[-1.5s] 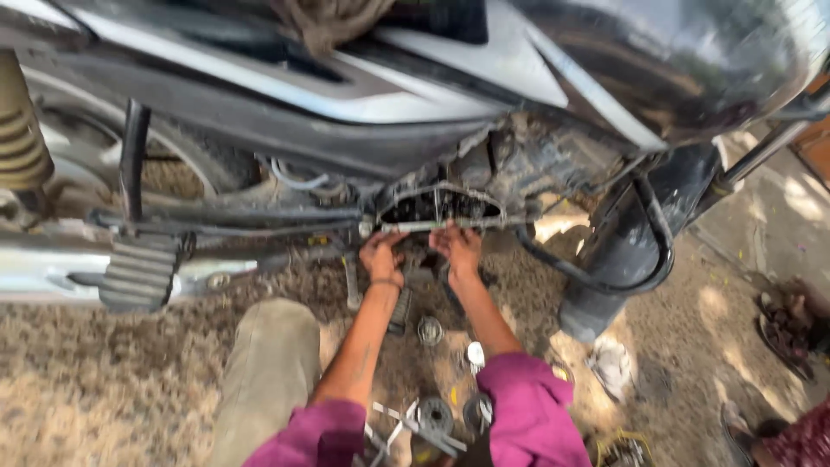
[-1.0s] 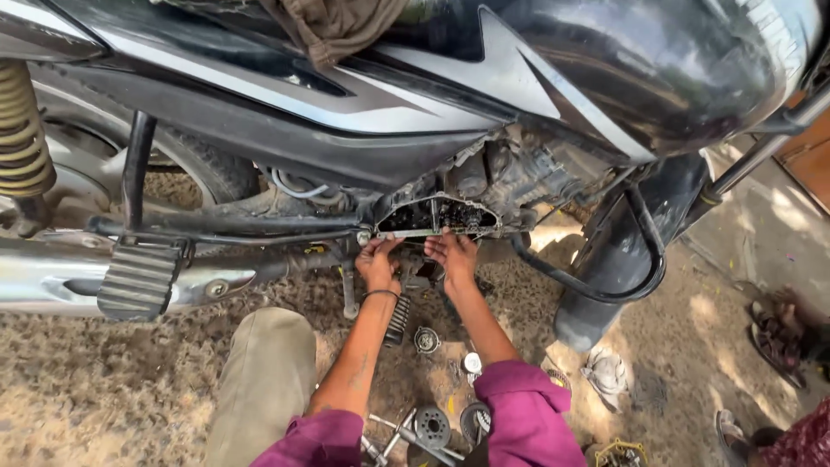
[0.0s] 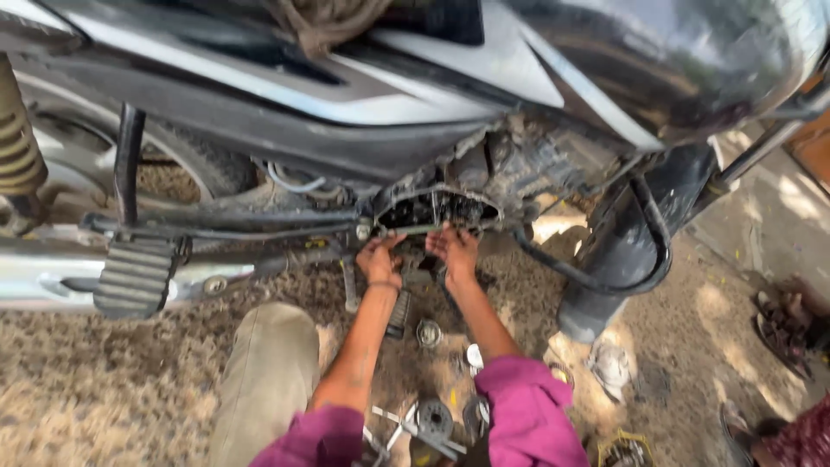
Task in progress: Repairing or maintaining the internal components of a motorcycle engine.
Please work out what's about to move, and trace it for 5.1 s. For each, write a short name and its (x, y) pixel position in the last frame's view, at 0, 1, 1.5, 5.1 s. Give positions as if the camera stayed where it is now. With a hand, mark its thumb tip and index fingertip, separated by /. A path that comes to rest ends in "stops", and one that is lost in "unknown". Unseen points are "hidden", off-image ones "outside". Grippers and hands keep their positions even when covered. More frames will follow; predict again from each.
left hand: (391, 230)/(385, 232) (392, 230)/(388, 230) (389, 222)/(386, 226) (453, 313)/(464, 304)
right hand: (447, 215)/(442, 221) (449, 217)/(444, 221) (446, 214)/(442, 221) (558, 304)/(549, 292)

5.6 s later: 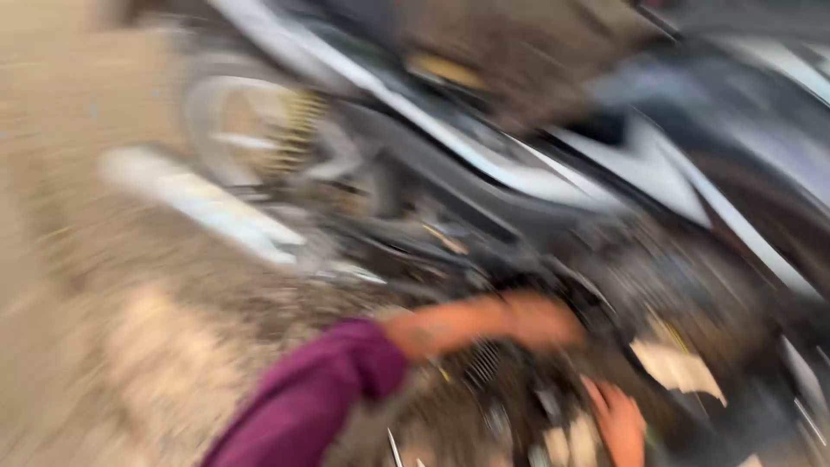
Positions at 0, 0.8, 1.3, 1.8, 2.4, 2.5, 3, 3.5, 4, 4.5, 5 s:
thin greenish hacksaw blade: hidden hidden (675, 389) (675, 379) (691, 388) (695, 391) (693, 399) (697, 395) (692, 389) (679, 392) (691, 392)
left hand: (557, 346)/(578, 343) (602, 351)/(602, 335) (556, 408)/(567, 400) (549, 406)/(560, 397) (561, 410)/(575, 403) (557, 404)/(572, 396) (540, 400)/(556, 391) (545, 405)/(559, 393) stops
right hand: (599, 404)/(584, 371) (656, 335)/(657, 354) (660, 385)/(656, 383) (679, 375)/(673, 369) (673, 368)/(679, 352) (676, 369)/(682, 354) (664, 373)/(665, 362) (669, 376)/(669, 364) (669, 372)/(668, 360) (654, 373)/(655, 363) (663, 374)/(662, 363)

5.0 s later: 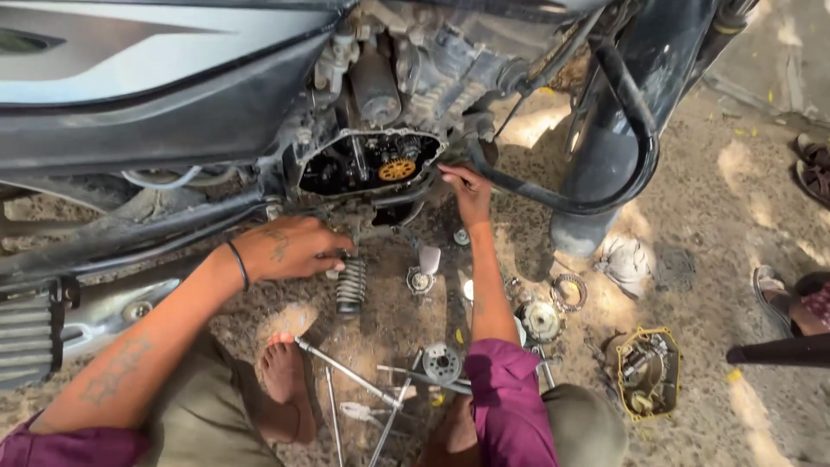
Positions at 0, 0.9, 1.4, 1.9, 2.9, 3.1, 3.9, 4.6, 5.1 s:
thin greenish hacksaw blade: (468, 182) (448, 184) (451, 183) (469, 189) (456, 174) (459, 173) (452, 192) (460, 216) (455, 190)
left hand: (340, 267)/(350, 248) (331, 266)/(345, 248) (328, 276)/(342, 256) (325, 280)/(338, 258) (332, 276)/(345, 253) (337, 275)/(352, 252) (335, 252)/(353, 231) (331, 242)/(348, 225) (334, 246)/(349, 225)
right hand: (444, 178)/(441, 170) (423, 188)/(421, 177) (418, 186)/(419, 174) (440, 193)/(440, 182) (434, 166)/(430, 157) (436, 155)/(431, 158) (432, 162)/(425, 165) (444, 164)/(441, 178) (441, 150)/(440, 184)

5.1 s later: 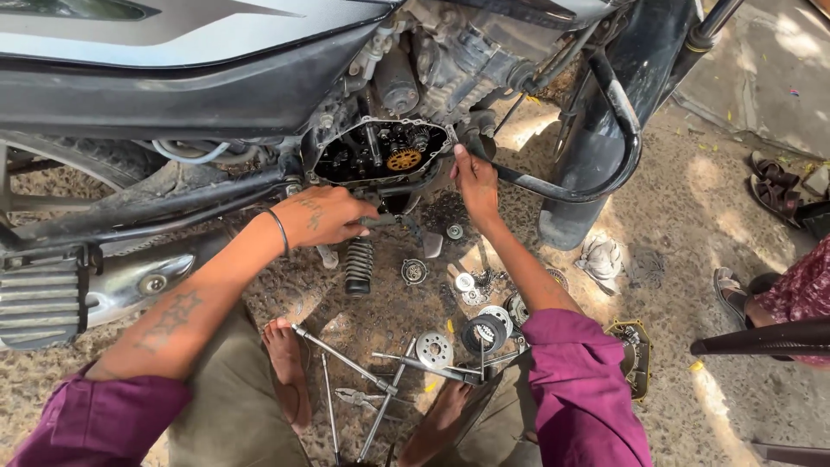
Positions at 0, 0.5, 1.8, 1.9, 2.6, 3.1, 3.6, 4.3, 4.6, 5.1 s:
thin greenish hacksaw blade: (472, 185) (473, 177) (490, 183) (490, 181) (477, 177) (453, 176) (444, 175) (441, 165) (444, 175) (448, 188)
left hand: (365, 234)/(377, 215) (358, 232)/(374, 215) (354, 231)/(367, 211) (354, 233)/(366, 212) (344, 230)/(356, 213) (322, 178)/(333, 154) (310, 171)/(317, 144) (312, 163)/(327, 147) (308, 165)/(321, 153) (322, 234)/(329, 233)
right hand: (461, 148)/(457, 181) (446, 143)/(449, 176) (438, 142)/(459, 170) (437, 141)/(457, 164) (414, 138)/(440, 169) (376, 141)/(405, 166) (354, 156)/(382, 166) (358, 159)/(365, 148) (390, 199)/(363, 186) (409, 203)/(382, 189)

